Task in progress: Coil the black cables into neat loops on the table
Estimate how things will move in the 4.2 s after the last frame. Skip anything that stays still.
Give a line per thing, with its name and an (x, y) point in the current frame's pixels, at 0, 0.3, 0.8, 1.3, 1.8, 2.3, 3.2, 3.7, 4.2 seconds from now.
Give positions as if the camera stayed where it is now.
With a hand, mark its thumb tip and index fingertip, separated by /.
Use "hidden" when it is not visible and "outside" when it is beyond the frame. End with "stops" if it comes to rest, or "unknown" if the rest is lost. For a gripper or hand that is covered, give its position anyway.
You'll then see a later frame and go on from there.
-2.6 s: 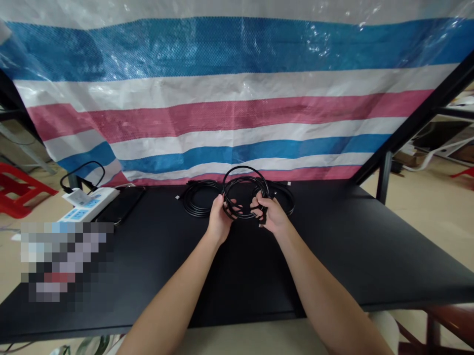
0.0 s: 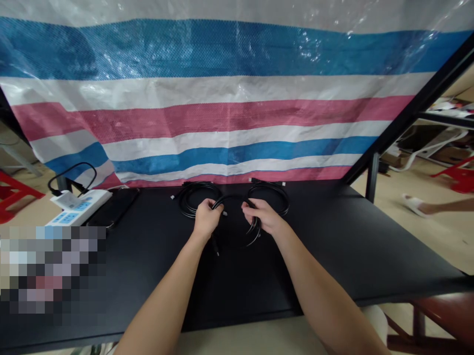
black coiled cable: (237, 220) (238, 212) (229, 208) (219, 203) (196, 197) (196, 199) (202, 200) stops
left hand: (224, 206)/(218, 207) (236, 208)/(223, 213) (219, 195)/(212, 199) (209, 196)/(201, 189) (182, 199)/(178, 189) (200, 208)/(203, 201) (213, 212)/(219, 204) (217, 211)/(220, 209) (220, 211)/(219, 197)
right hand: (241, 209)/(245, 209) (247, 197)/(258, 208) (236, 201)/(243, 208) (232, 198)/(240, 206) (209, 191)/(211, 193) (209, 193)/(212, 185) (220, 191)/(221, 183) (285, 196)/(283, 192) (286, 192)/(287, 192)

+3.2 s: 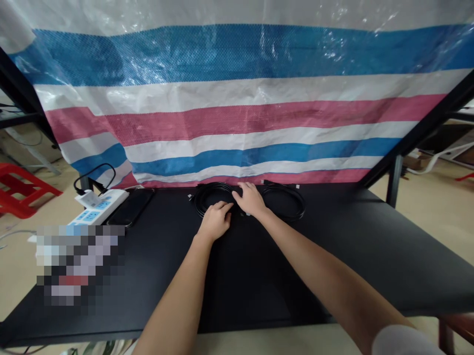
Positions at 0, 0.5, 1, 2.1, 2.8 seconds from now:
black coiled cable: (284, 202) (282, 201) (284, 199) (278, 214) (259, 208)
left hand: (228, 213)/(234, 206) (232, 212)/(235, 211) (235, 213)/(233, 198) (247, 210)/(252, 200) (201, 187)/(208, 203)
right hand: (235, 192)/(235, 185) (302, 198)/(300, 194) (303, 195)/(304, 195) (296, 201)/(296, 199) (293, 196)/(293, 197)

